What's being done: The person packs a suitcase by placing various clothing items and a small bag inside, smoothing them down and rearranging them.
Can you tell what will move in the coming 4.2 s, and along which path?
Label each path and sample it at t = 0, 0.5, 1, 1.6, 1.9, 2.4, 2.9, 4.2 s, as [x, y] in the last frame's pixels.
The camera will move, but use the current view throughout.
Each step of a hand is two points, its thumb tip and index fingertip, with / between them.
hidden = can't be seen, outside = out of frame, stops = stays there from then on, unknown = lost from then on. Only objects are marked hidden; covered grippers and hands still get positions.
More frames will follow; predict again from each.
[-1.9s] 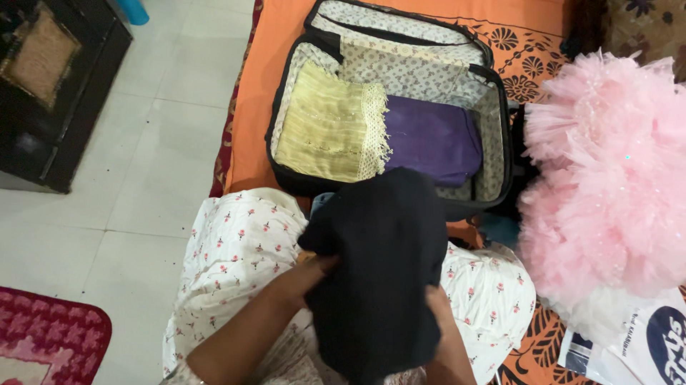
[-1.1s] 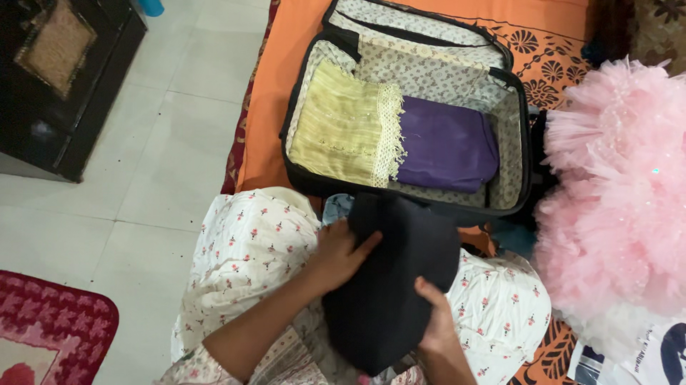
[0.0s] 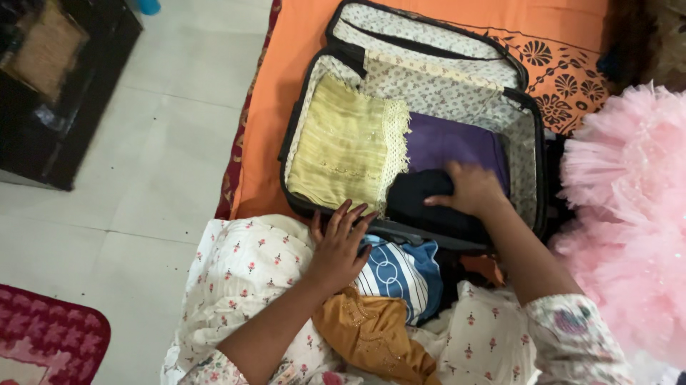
folded black garment: [434, 205] [438, 209] [460, 214] stops
mustard embroidered garment: [370, 332] [370, 332] [386, 384] outside [422, 314] [449, 366] outside outside
left hand: [371, 246]/[374, 214] [369, 250]/[374, 218] [369, 300]/[370, 277] [382, 258]/[399, 263] [353, 241]/[373, 231] [357, 240]/[391, 245] [346, 256]/[334, 221] [400, 286]/[393, 274]
right hand: [431, 202]/[451, 165] [429, 217]/[434, 188] [412, 302]/[408, 286] [480, 266]/[448, 258] [481, 265]/[455, 247] [426, 296]/[421, 273] [451, 278]/[444, 272] [449, 299]/[459, 297]

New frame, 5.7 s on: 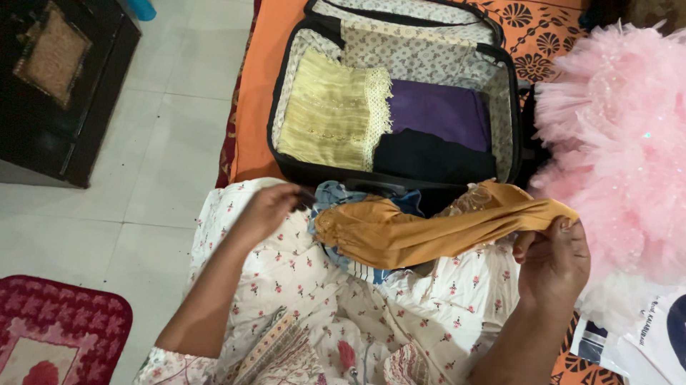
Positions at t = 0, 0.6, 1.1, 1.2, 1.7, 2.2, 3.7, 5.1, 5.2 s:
mustard embroidered garment: [429, 230] [430, 233] [428, 234] [428, 234] [424, 227] [426, 224] [411, 170] [327, 156] [321, 129]
left hand: [294, 201]/[305, 195] [345, 220]/[341, 213] [344, 222]/[343, 211] [339, 217]/[337, 209] [343, 217]/[334, 201] [343, 234]/[337, 217] [273, 66]/[270, 65] [134, 74]/[105, 51] [81, 68]/[75, 55]
right hand: [565, 222]/[549, 224] [558, 224]/[546, 223] [555, 226]/[542, 226] [556, 226]/[543, 225] [551, 222]/[538, 221] [546, 220]/[541, 218] [569, 179]/[564, 176] [507, 168]/[499, 157] [513, 177]/[507, 156]

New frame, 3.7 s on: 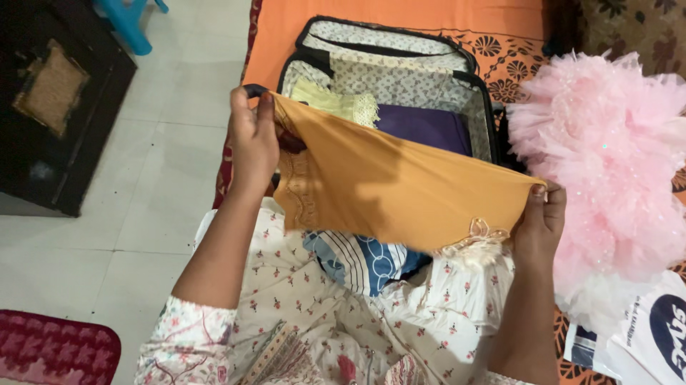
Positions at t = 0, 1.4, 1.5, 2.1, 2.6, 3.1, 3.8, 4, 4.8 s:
mustard embroidered garment: [397, 184] [319, 173] [313, 148] [312, 266] [318, 260] [312, 254] [297, 253] [306, 257] [412, 251]
left hand: [267, 93]/[265, 92] [140, 101]/[114, 81] [94, 96]/[87, 85] [209, 239]/[220, 233] [259, 196]/[246, 188] [348, 301]/[353, 257] [362, 310]/[365, 296] [356, 307]/[363, 309] [385, 303]/[383, 278]
right hand: [538, 189]/[534, 187] [483, 180]/[475, 171] [488, 188]/[482, 169] [429, 301]/[420, 291] [419, 254]/[426, 232] [425, 277]/[434, 267] [380, 263]/[378, 232] [365, 316]/[356, 260] [461, 239]/[436, 237]

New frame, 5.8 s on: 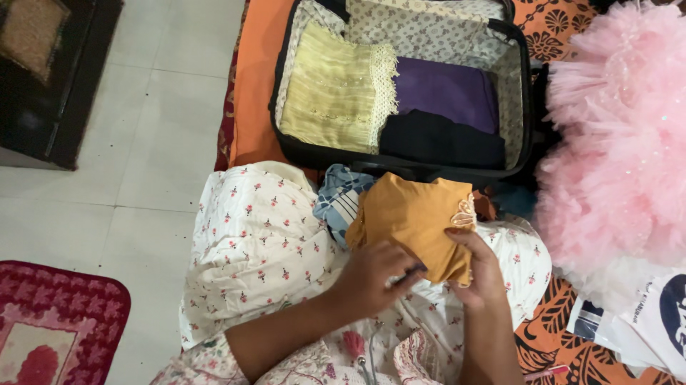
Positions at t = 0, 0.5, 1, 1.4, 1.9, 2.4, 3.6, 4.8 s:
mustard embroidered garment: [414, 222] [358, 251] [359, 249] [365, 255] [439, 164] [334, 121] [339, 124] [339, 124]
blue and white patterned cloth: [340, 202] [340, 202] [340, 202] [340, 202] [340, 202] [340, 202] [397, 207] [394, 216]
left hand: [421, 280]/[416, 267] [367, 221]/[389, 220] [369, 234]/[389, 228] [376, 225]/[394, 215] [355, 189]/[365, 173] [359, 191]/[363, 180] [385, 206]/[386, 185] [374, 199]/[389, 200]
right hand: [456, 235]/[444, 224] [378, 266]/[358, 251] [403, 225]/[426, 186] [389, 255]/[388, 231] [464, 167]/[449, 153] [347, 106]/[344, 101] [492, 184]/[484, 178] [453, 201]/[445, 194]

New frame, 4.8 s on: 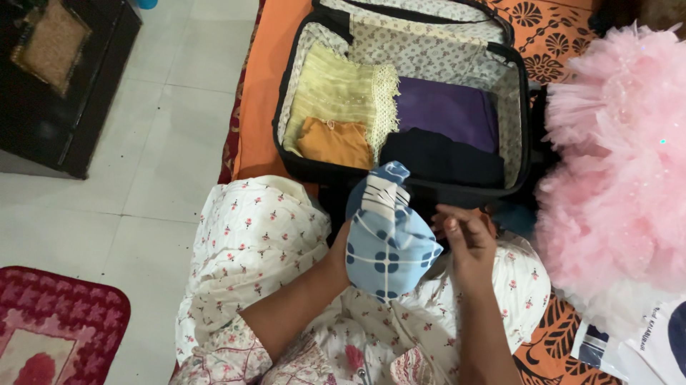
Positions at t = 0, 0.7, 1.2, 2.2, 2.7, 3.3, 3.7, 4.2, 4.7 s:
blue and white patterned cloth: [388, 235] [399, 247] [393, 211] [363, 216] [346, 219] [403, 228] [368, 232] [369, 233] [362, 218]
left hand: [370, 217]/[385, 218] [383, 214]/[386, 208] [235, 186]/[253, 175] [451, 246]/[451, 229] [445, 252]/[460, 214] [290, 186]/[303, 166] [252, 240]/[254, 208] [266, 211]/[259, 196] [230, 155]/[233, 152]
right hand: [448, 222]/[441, 214] [417, 249]/[413, 240] [544, 239]/[534, 236] [557, 245]/[556, 235] [472, 245]/[483, 229] [582, 239]/[578, 240] [524, 223]/[527, 224] [536, 226]/[537, 225] [540, 220]/[546, 219]

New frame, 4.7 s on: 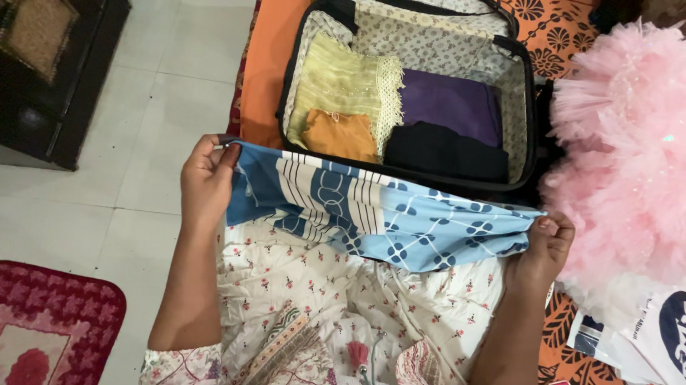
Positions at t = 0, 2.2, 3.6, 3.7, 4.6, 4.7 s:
blue and white patterned cloth: [375, 212] [463, 38] [358, 176] [366, 182] [397, 205] [398, 205]
right hand: [545, 216]/[551, 214] [680, 77]/outside [491, 273]/[493, 257] [505, 280]/[505, 267] [489, 284]/[477, 259] [487, 263]/[467, 241]

